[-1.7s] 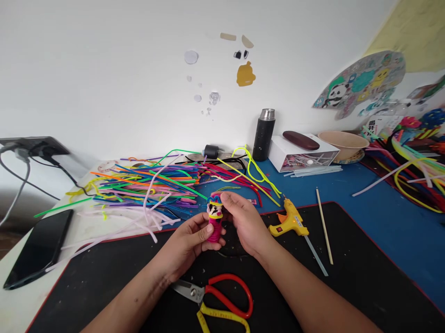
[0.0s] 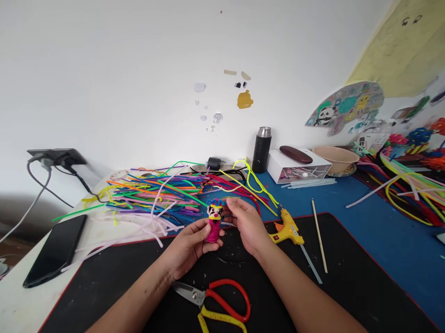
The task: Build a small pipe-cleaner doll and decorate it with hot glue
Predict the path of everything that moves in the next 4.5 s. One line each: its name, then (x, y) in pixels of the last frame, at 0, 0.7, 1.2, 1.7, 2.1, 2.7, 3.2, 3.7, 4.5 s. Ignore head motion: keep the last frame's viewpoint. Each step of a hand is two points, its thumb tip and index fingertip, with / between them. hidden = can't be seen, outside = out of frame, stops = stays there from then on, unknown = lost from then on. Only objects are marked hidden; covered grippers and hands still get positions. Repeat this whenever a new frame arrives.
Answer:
pink and yellow pipe-cleaner doll: (214, 222) (214, 221) (214, 221) (214, 222) (214, 223) (215, 223) (207, 211) (210, 214) (212, 217)
left hand: (215, 225)/(217, 225) (214, 225)/(217, 224) (213, 225)/(217, 225) (215, 227)/(219, 225) (214, 227)/(219, 226) (213, 227)/(219, 226) (211, 217)/(208, 216) (214, 223)/(210, 220) (216, 226)/(210, 220)
right hand: (227, 197)/(223, 204) (224, 201)/(224, 207) (224, 201)/(224, 207) (224, 200)/(224, 208) (224, 200)/(223, 209) (225, 201)/(222, 208) (224, 199)/(220, 201) (217, 205)/(219, 198) (217, 205)/(216, 202)

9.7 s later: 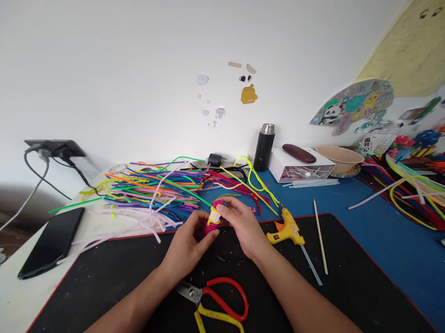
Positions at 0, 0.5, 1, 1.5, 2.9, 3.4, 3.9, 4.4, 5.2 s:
pink and yellow pipe-cleaner doll: (214, 217) (214, 217) (214, 217) (214, 217) (214, 218) (215, 218) (215, 218) (207, 211) (207, 211)
left hand: (217, 230)/(214, 222) (217, 229)/(213, 222) (217, 229)/(213, 222) (216, 229)/(213, 222) (217, 229)/(213, 223) (218, 230)/(213, 224) (218, 229)/(214, 223) (213, 220)/(206, 216) (210, 221)/(197, 215)
right hand: (216, 205)/(216, 203) (215, 204)/(215, 202) (215, 204)/(216, 202) (216, 205)/(216, 202) (218, 200)/(216, 205) (218, 201)/(217, 206) (218, 201)/(216, 205) (223, 197)/(215, 202) (204, 217)/(204, 215)

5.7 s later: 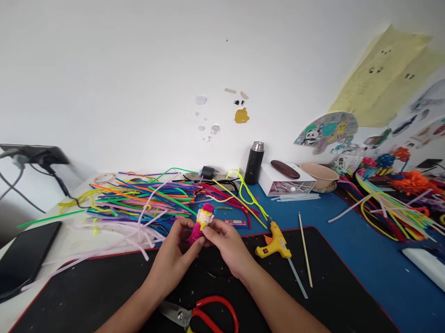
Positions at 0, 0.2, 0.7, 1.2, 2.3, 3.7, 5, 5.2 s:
pink and yellow pipe-cleaner doll: (202, 222) (203, 220) (203, 223) (189, 244) (187, 247) (185, 242) (186, 240) (192, 232)
left hand: (204, 235)/(196, 229) (204, 235)/(197, 228) (192, 226)/(191, 221) (174, 222)/(197, 217) (173, 224)/(195, 224) (172, 219)/(192, 216) (173, 216)/(195, 219) (177, 228)/(194, 211)
right hand: (201, 227)/(198, 227) (202, 226)/(200, 227) (199, 232)/(199, 231) (186, 255)/(185, 251) (184, 260)/(184, 256) (184, 261)/(184, 256) (183, 257)/(184, 253) (189, 244)/(190, 246)

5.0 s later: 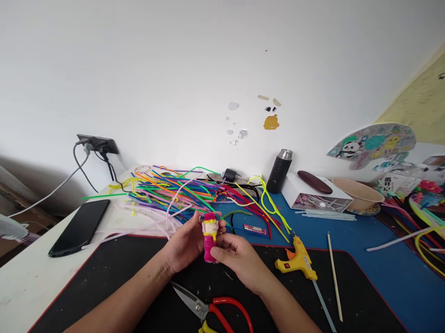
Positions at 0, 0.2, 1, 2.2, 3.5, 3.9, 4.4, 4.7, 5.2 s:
pink and yellow pipe-cleaner doll: (210, 235) (216, 229) (217, 227) (217, 226) (219, 227) (219, 228) (219, 228) (218, 228) (217, 225)
left hand: (200, 211)/(218, 218) (204, 221)/(218, 210) (219, 231)/(218, 218) (221, 227)/(212, 217) (222, 227)/(216, 214) (222, 228)/(217, 215) (223, 229)/(218, 216) (223, 228)/(218, 215) (220, 226)/(215, 212)
right hand: (208, 250)/(206, 248) (214, 239)/(212, 242) (214, 239)/(214, 240) (232, 219)/(229, 213) stops

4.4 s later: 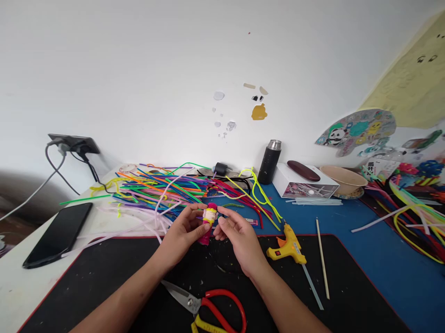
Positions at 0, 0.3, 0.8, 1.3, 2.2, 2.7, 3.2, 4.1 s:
pink and yellow pipe-cleaner doll: (208, 223) (207, 223) (207, 220) stops
yellow hot glue gun: (290, 245) (290, 245) (290, 245) (290, 245) (290, 245) (284, 249) (286, 248) (273, 250)
left hand: (212, 223)/(207, 211) (212, 223)/(207, 210) (209, 221)/(204, 207) (206, 218)/(201, 202) (205, 220)/(202, 202) (205, 219)/(202, 201) (204, 219)/(202, 201) (204, 223)/(203, 201)
right hand: (219, 214)/(215, 208) (219, 215)/(215, 208) (220, 214)/(217, 207) (235, 223)/(231, 225) (277, 269)/(275, 276) (275, 256)/(282, 257) (284, 261)/(280, 261) (275, 270)/(274, 272)

